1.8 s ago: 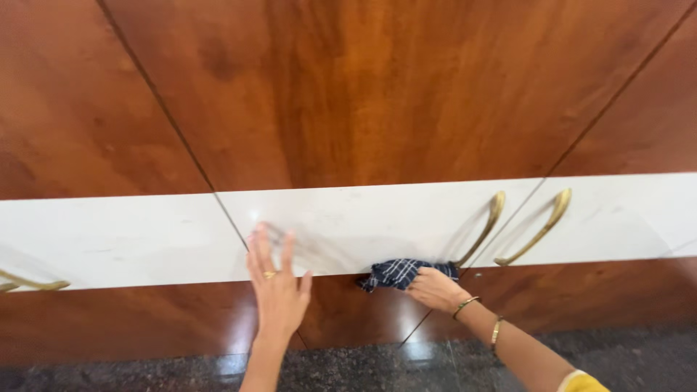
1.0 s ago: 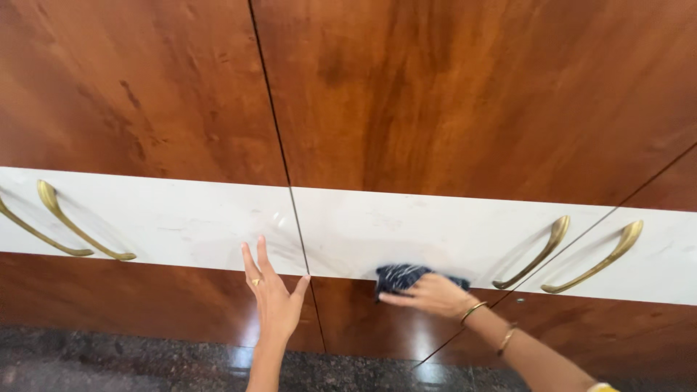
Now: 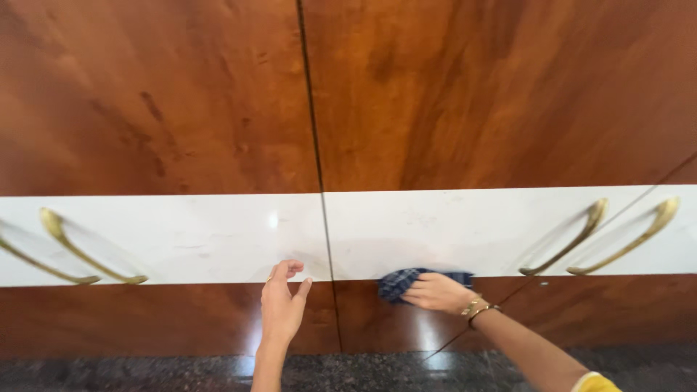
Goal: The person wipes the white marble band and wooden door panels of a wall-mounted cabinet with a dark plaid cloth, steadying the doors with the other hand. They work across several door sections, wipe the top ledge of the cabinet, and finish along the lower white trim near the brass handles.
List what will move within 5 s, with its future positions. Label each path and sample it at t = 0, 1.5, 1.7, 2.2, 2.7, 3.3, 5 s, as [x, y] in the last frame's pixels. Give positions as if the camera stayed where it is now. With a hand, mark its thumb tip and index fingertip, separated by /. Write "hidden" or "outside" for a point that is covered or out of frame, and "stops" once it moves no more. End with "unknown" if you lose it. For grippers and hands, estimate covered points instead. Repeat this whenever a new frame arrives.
dark plaid cloth: [416, 284] [629, 228] [569, 286] [683, 224] [547, 292] [469, 309] outside
left hand: [308, 281]/[299, 268] [478, 259]/[503, 221] [479, 252]/[504, 219] [482, 251]/[505, 219] [494, 251]/[516, 215] [440, 326]/[406, 310] unknown
right hand: [420, 299]/[404, 293] [606, 231]/[632, 215] [559, 298]/[558, 269] [659, 233]/[685, 217] [542, 283]/[579, 268] [472, 309]/[449, 257] outside

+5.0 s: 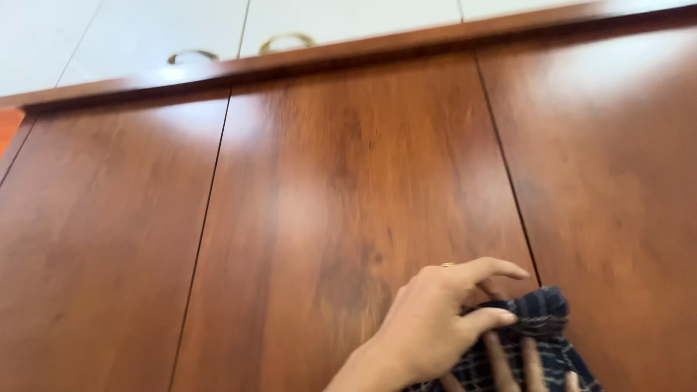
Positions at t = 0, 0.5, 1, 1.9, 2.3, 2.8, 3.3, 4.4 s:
dark plaid cloth: [523, 348] [420, 159] [474, 80] [251, 102] [386, 83] [507, 73] [315, 112] [296, 141]
left hand: [515, 320]/[525, 279] [300, 196]/[302, 178] [257, 187]/[250, 157] [271, 178]/[261, 151] [272, 179]/[261, 145] [274, 180]/[262, 148] [272, 179]/[260, 146] [240, 175]/[218, 152]
right hand: outside/[457, 371] [395, 161]/[418, 135] [465, 72]/[466, 47] [244, 117]/[213, 101] [375, 86]/[354, 89] [485, 84]/[486, 83] [283, 108]/[287, 107] [249, 141]/[258, 111]

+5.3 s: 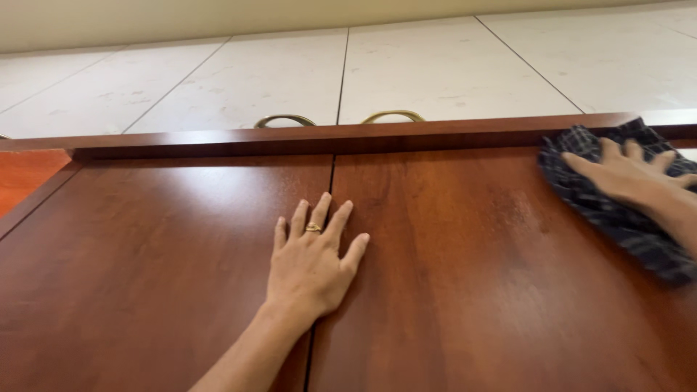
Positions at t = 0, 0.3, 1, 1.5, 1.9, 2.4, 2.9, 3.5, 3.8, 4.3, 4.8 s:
dark plaid cloth: [621, 196] [529, 207] [406, 217] [414, 233] [576, 209] [555, 221] [676, 198] [648, 226] [634, 204] [423, 190] [449, 256]
left hand: [364, 237]/[344, 197] [364, 235]/[346, 196] [332, 234]/[306, 192] [347, 219]/[307, 197] [369, 254]/[361, 209] [438, 246]/[389, 204] [430, 255]/[401, 204] [405, 269]/[385, 215] [404, 276]/[384, 220] [399, 268]/[367, 224] [339, 239]/[316, 212]
right hand: [571, 158]/[613, 142] [448, 176]/[476, 143] [318, 219]/[324, 174] [334, 219]/[339, 157] [483, 186]/[512, 147] [471, 203]/[487, 156] [584, 163]/[605, 132] [553, 207]/[543, 161] [571, 173]/[603, 142] [354, 175]/[377, 142] [360, 254]/[351, 197]

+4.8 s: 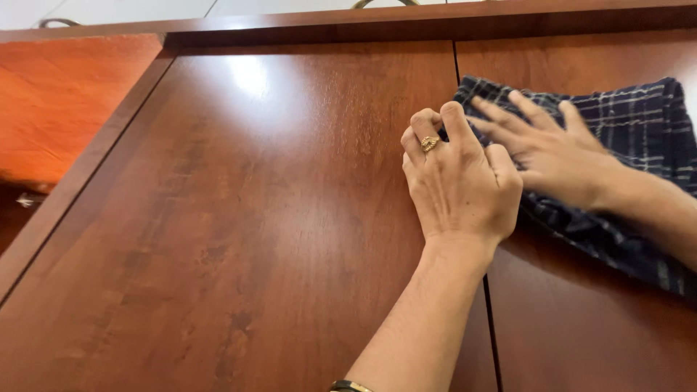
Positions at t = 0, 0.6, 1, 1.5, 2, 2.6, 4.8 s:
dark plaid cloth: [594, 174] [565, 130] [669, 95] [565, 103] outside outside [569, 185]
left hand: [489, 149]/[457, 119] [517, 136]/[468, 115] [520, 160]/[487, 140] [515, 163]/[478, 132] [530, 148]/[489, 121] [553, 154]/[476, 121] [493, 134]/[426, 110]
right hand: [482, 170]/[468, 108] [492, 137]/[481, 92] [630, 60]/outside [491, 101]/[501, 53] [675, 68]/outside outside [480, 199]/[454, 135]

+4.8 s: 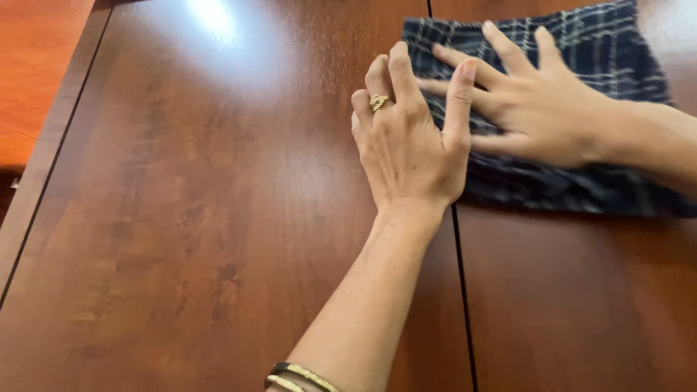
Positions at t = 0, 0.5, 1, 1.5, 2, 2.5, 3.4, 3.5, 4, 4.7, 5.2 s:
dark plaid cloth: [550, 114] [544, 93] [691, 42] outside outside outside [650, 82] [615, 100] [560, 43] [575, 50] [648, 55]
left hand: [463, 72]/[393, 50] [489, 75]/[417, 51] [510, 126]/[476, 65] [526, 114]/[454, 75] [528, 122]/[463, 78] [520, 126]/[467, 81] [498, 133]/[463, 90] [486, 136]/[460, 92] [447, 115]/[428, 105] [421, 99]/[388, 86] [464, 113]/[436, 87]
right hand: [460, 139]/[431, 72] [457, 106]/[447, 46] outside [654, 12]/outside [646, 34]/outside outside [565, 85]/[549, 23] [542, 108]/[514, 46] [479, 20]/outside [483, 35]/outside [559, 51]/outside

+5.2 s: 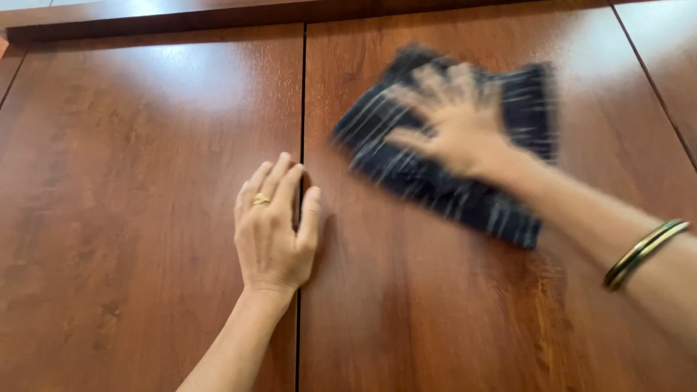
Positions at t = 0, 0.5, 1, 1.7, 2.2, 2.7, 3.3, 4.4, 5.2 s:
dark plaid cloth: [457, 144] [456, 200] [637, 133] [627, 124] [674, 187] [496, 239] [445, 137] [339, 201] [434, 216]
left hand: [312, 192]/[297, 167] [329, 169]/[310, 166] [409, 197]/[367, 148] [448, 240]/[457, 177] [459, 234]/[464, 170] [380, 196]/[344, 155] [306, 273]/[280, 212] [280, 260]/[217, 203] [305, 281]/[303, 228]
right hand: [393, 139]/[397, 89] [401, 208]/[384, 155] [564, 96]/[602, 56] [556, 113]/[565, 57] [621, 201]/[577, 143] [445, 256]/[420, 189] [394, 112]/[405, 70] [274, 200]/[284, 140] [379, 220]/[370, 160]

